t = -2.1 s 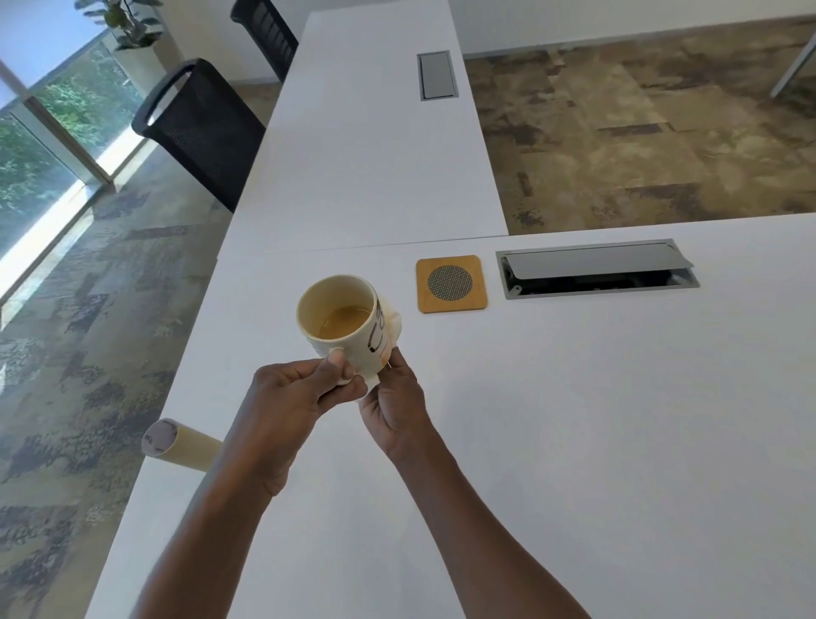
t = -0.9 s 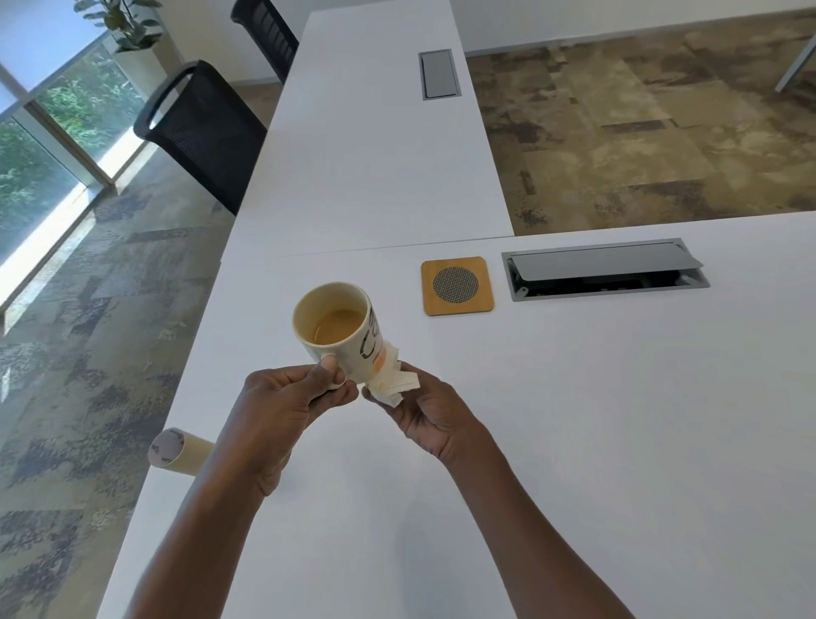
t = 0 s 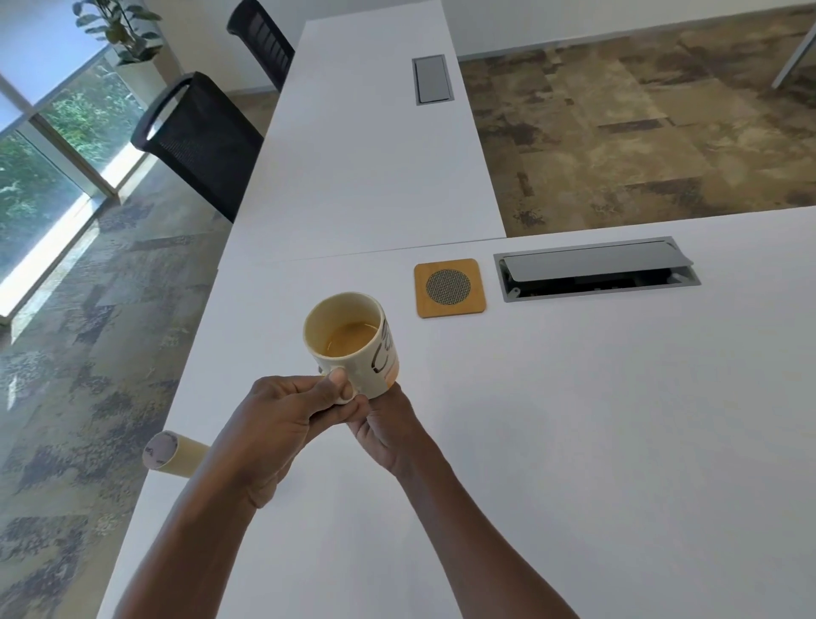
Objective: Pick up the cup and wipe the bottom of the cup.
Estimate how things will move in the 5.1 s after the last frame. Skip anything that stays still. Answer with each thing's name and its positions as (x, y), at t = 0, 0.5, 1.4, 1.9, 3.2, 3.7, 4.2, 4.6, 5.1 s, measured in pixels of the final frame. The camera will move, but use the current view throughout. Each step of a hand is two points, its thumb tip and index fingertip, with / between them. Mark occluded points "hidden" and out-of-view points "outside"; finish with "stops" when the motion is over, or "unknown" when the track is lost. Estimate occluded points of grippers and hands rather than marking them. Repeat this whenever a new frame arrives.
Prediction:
cream mug with lettering: (352, 343) (346, 352) (324, 356) (326, 349) (312, 344) (334, 351) (315, 351) (318, 364) (307, 376)
crumpled white paper towel: (388, 374) (375, 424) (385, 410) (384, 373) (360, 394) (365, 399) (369, 404) (373, 408) (429, 397)
left hand: (342, 374)/(361, 401) (325, 383)/(343, 401) (311, 388)/(328, 402) (313, 380)/(330, 399) (299, 378)/(316, 396) (319, 388)/(340, 412) (297, 390)/(319, 409) (301, 403)/(318, 423) (313, 409)/(325, 421)
right hand: (340, 378)/(333, 354) (363, 403)/(337, 396) (396, 398)/(385, 407) (376, 384)/(386, 351) (363, 397)/(353, 376) (353, 372)/(353, 347) (322, 415)/(313, 385) (371, 414)/(358, 389) (433, 411)/(421, 378)

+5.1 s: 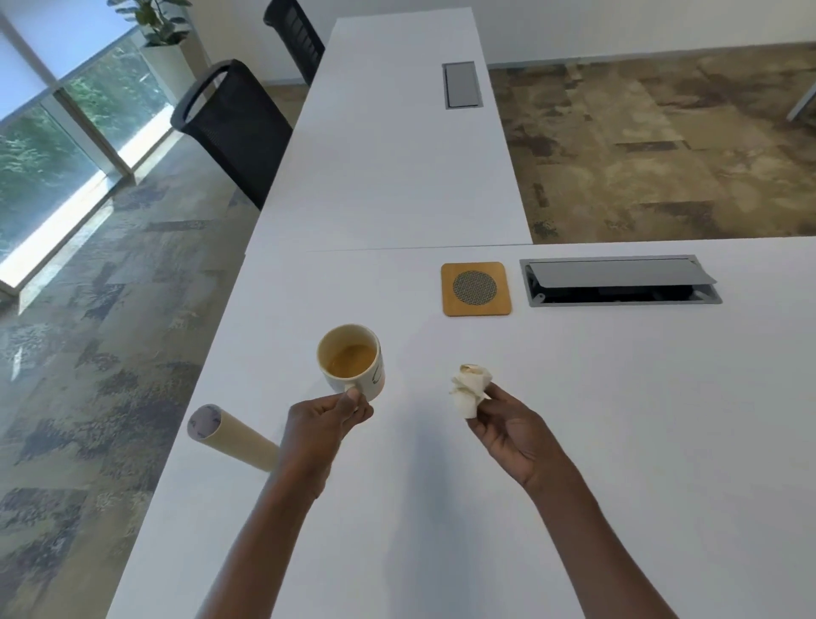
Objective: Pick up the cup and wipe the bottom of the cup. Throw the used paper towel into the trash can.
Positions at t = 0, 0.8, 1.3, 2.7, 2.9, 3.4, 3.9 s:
cream mug with lettering: (352, 361) (313, 353) stops
crumpled white paper towel: (469, 389) (466, 415) (464, 410) (441, 422) (437, 439) (331, 549) outside
left hand: (357, 393)/(368, 405) (326, 373)/(336, 377) (326, 374)/(336, 376) (429, 426)/(436, 432) (426, 440)/(439, 450) (229, 564)/(266, 554) outside
right hand: (473, 403)/(462, 371) (471, 425)/(457, 399) (468, 421)/(456, 395) (441, 455)/(444, 413) (447, 452)/(450, 433) (350, 554)/(348, 530) outside

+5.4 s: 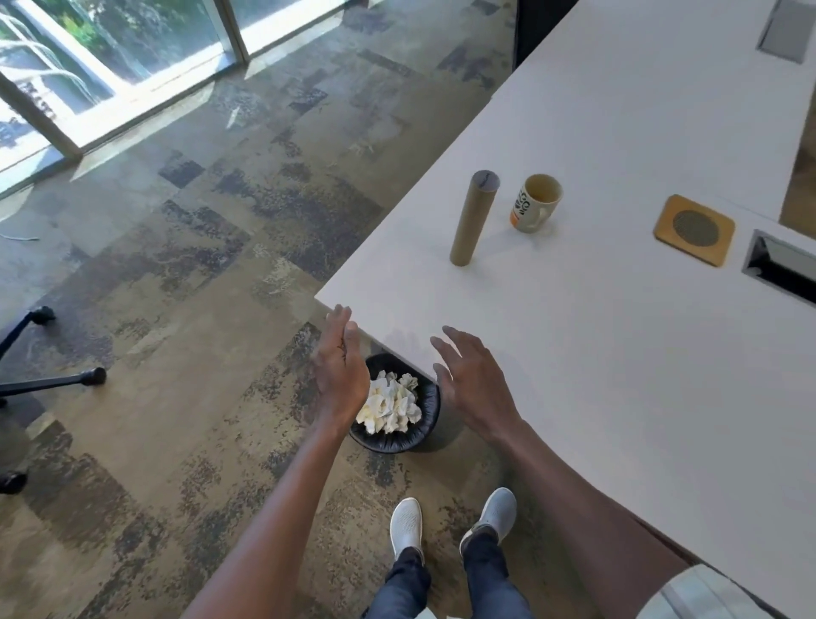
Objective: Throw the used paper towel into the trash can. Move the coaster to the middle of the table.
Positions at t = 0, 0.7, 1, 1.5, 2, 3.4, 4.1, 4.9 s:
square wooden coaster with mesh center: (695, 230) (695, 230) (695, 230) (695, 230) (695, 230) (714, 224) (675, 280) (654, 303)
left hand: (350, 325)/(346, 306) (562, 289)/(552, 263) (631, 278)/(621, 247) (670, 241)/(661, 223) (672, 214)/(663, 202) (663, 238)/(706, 218) (625, 286)/(642, 270) (602, 305)/(633, 307)
right hand: (442, 368)/(437, 341) (652, 362)/(672, 337) (722, 362)/(747, 340) (756, 313)/(786, 297) (748, 258)/(756, 258) (717, 259)/(745, 253) (682, 316)/(711, 312) (653, 340)/(675, 337)

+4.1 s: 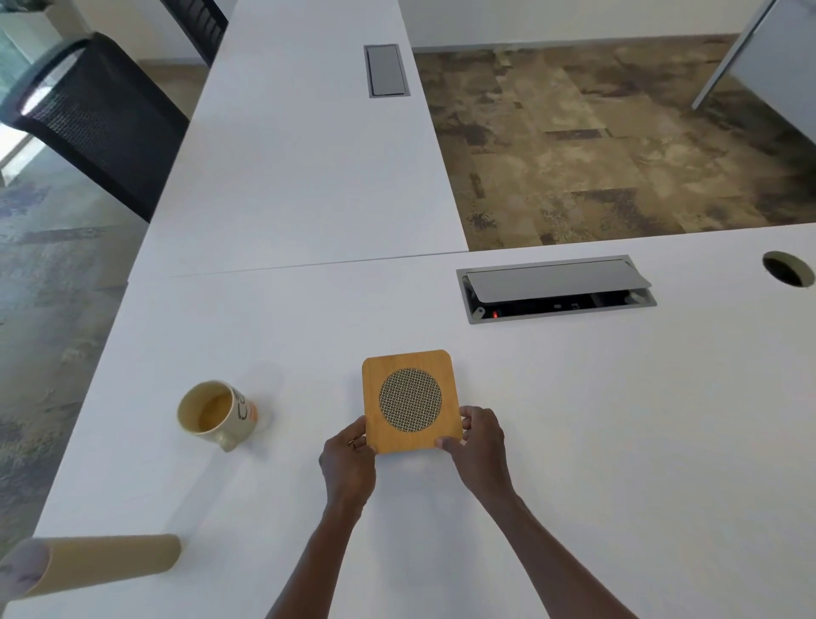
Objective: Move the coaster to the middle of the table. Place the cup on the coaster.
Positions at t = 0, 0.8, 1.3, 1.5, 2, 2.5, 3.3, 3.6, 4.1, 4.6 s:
cream mug with lettering: (217, 415) (217, 415) (217, 415) (217, 415) (217, 415) (217, 415) (218, 410) (220, 410) (233, 405) (320, 400)
square wooden coaster with mesh center: (411, 401) (410, 436) stops
left hand: (365, 452)/(373, 416) (356, 493)/(387, 473) (360, 497)/(375, 486) (361, 495)/(381, 478) (365, 491)/(387, 467) (272, 445)/(246, 447) (220, 438)/(228, 436) (225, 436)/(225, 434) (233, 437)/(232, 432) (319, 441)/(328, 458)
right hand: (438, 442)/(460, 412) (434, 477)/(452, 453) (438, 479)/(450, 455) (440, 478)/(451, 452) (443, 479)/(454, 448) (419, 439)/(433, 416) (298, 409)/(298, 398) (279, 414)/(279, 402) (278, 416)/(279, 389) (367, 403)/(334, 389)

